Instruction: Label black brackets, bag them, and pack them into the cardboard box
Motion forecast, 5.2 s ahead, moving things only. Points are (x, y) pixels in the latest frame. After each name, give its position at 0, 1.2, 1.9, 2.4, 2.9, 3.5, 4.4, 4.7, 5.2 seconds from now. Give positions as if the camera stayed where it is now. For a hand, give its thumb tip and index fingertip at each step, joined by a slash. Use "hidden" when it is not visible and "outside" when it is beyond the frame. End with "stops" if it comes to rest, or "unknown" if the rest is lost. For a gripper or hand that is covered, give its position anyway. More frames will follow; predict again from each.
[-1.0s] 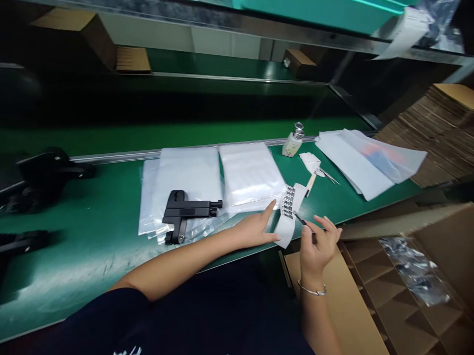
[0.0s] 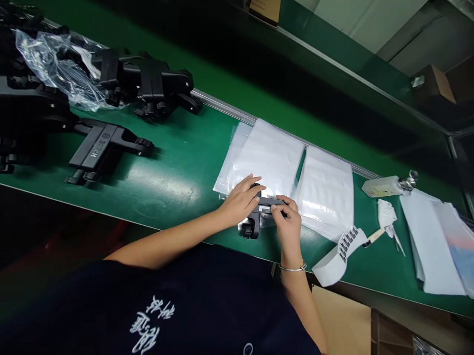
black bracket: (258, 207) (262, 207) (264, 209) (263, 210) (274, 213) (269, 209) (265, 208) stops
cream utility knife: (375, 237) (375, 237) (375, 237) (375, 237) (375, 237) (365, 249) (421, 259) (325, 247) (311, 244)
white wiping cloth: (386, 213) (386, 213) (386, 213) (386, 213) (386, 213) (336, 230) (361, 213) stops
left hand: (256, 197)/(265, 190) (250, 220)/(263, 215) (264, 227)/(270, 219) (255, 219)/(262, 216) (260, 208)/(273, 206) (266, 208)/(272, 206) stops
right hand: (273, 205)/(271, 214) (283, 208)/(279, 206) (278, 216)/(280, 201) (276, 216)/(278, 200) (387, 242)/(388, 243) (362, 246)/(355, 241) (401, 241)/(406, 230) (308, 234)/(309, 227) (293, 229)/(291, 228)

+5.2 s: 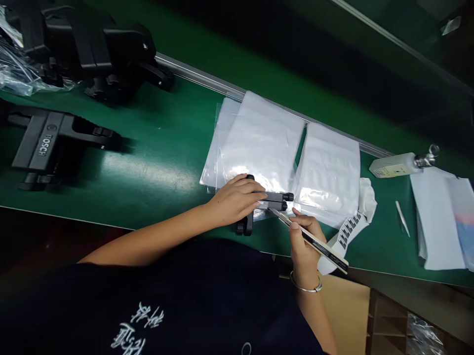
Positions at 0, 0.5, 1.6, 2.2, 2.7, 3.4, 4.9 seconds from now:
black bracket: (258, 202) (258, 203) (261, 201) (256, 201) (254, 202) (255, 202) (282, 215)
small black-and-white label: (263, 205) (263, 205) (268, 210) (267, 206) (261, 206) (261, 206) (287, 221)
cream utility knife: (311, 240) (311, 233) (389, 209) stops
left hand: (259, 202)/(267, 199) (258, 202)/(267, 199) (264, 206)/(263, 209) (247, 201)/(258, 188) (247, 202)/(259, 189) (246, 210)/(259, 208) (246, 192)/(254, 183)
right hand: (291, 223)/(289, 222) (294, 218)/(290, 218) (279, 209)/(275, 212) (278, 206)/(275, 210) (270, 202)/(268, 208) (270, 202)/(268, 210) (299, 230)/(311, 210)

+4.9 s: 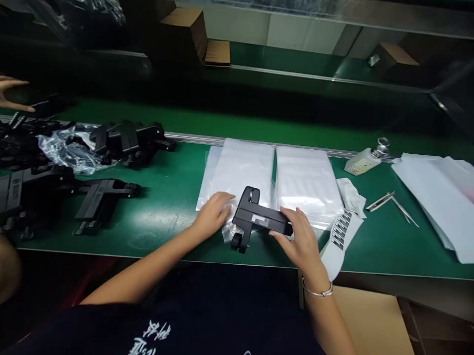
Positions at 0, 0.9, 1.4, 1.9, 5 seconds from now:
black bracket: (256, 217) (281, 209) (298, 248) (287, 250) hidden
clear plastic bag: (243, 182) (239, 209) (247, 218) (243, 220) hidden
left hand: (231, 208)/(237, 200) (229, 242)/(236, 243) (229, 208)/(235, 212) (244, 214)/(254, 206) (259, 232)/(266, 221)
right hand: (273, 227)/(277, 208) (303, 213)/(302, 205) (296, 232)/(291, 218) (288, 237)/(285, 224) unknown

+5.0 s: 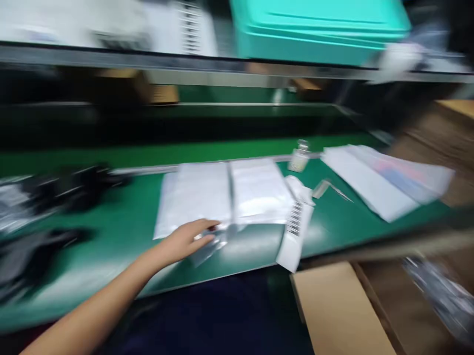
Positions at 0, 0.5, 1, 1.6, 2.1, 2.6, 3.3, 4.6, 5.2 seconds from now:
black bracket: (36, 254) (49, 237) (176, 222) (202, 233) (201, 236) (207, 228) (213, 231) (204, 220) (191, 206)
left hand: (212, 237)/(221, 227) (36, 242)/(14, 246) (157, 229)/(163, 210) (173, 229)/(180, 215) (178, 222)/(188, 216) (178, 227)/(185, 207) (184, 235)/(190, 213) (164, 214)/(179, 205) (155, 196)/(168, 199)

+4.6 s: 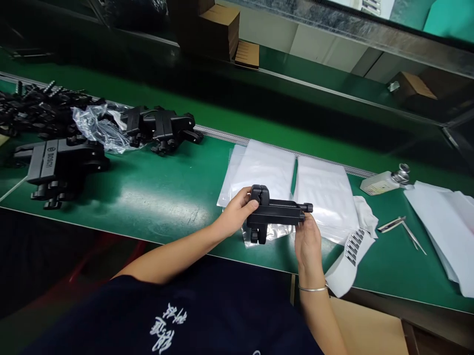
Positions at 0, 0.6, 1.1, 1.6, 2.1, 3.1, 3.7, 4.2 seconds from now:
black bracket: (273, 213) (260, 192) (293, 229) (292, 239) (284, 233) (254, 214) (254, 208) (254, 208)
white strip of labels: (351, 253) (351, 253) (351, 253) (351, 253) (351, 253) (351, 253) (366, 267) (355, 263)
left hand: (259, 201)/(261, 191) (239, 173)/(248, 179) (284, 233)/(292, 193) (295, 215)/(300, 205) (269, 234)/(276, 201) (262, 188)/(260, 189) (346, 261)/(353, 249) (359, 270)/(360, 264)
right hand: (304, 217)/(298, 212) (261, 246)/(257, 232) (310, 222)/(295, 216) (300, 243)/(291, 225) (318, 242)/(304, 221) (350, 247)/(347, 235) (368, 272)/(366, 268) (363, 279)/(359, 277)

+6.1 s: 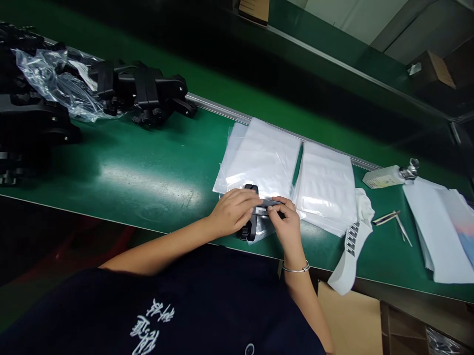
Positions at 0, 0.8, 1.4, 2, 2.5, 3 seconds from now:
black bracket: (258, 209) (262, 211) (305, 228) (314, 233) (318, 251) hidden
clear plastic bag: (267, 170) (267, 170) (258, 177) (261, 185) (259, 188) (259, 194)
left hand: (253, 209)/(263, 202) (254, 208)/(266, 194) (265, 257)/(275, 229) (246, 221)/(250, 224) (252, 219)/(249, 225) (259, 212)/(267, 210)
right hand: (269, 207)/(268, 215) (275, 218)/(280, 195) (333, 235)/(337, 223) (342, 240)/(344, 228) (345, 263)/(348, 241) unknown

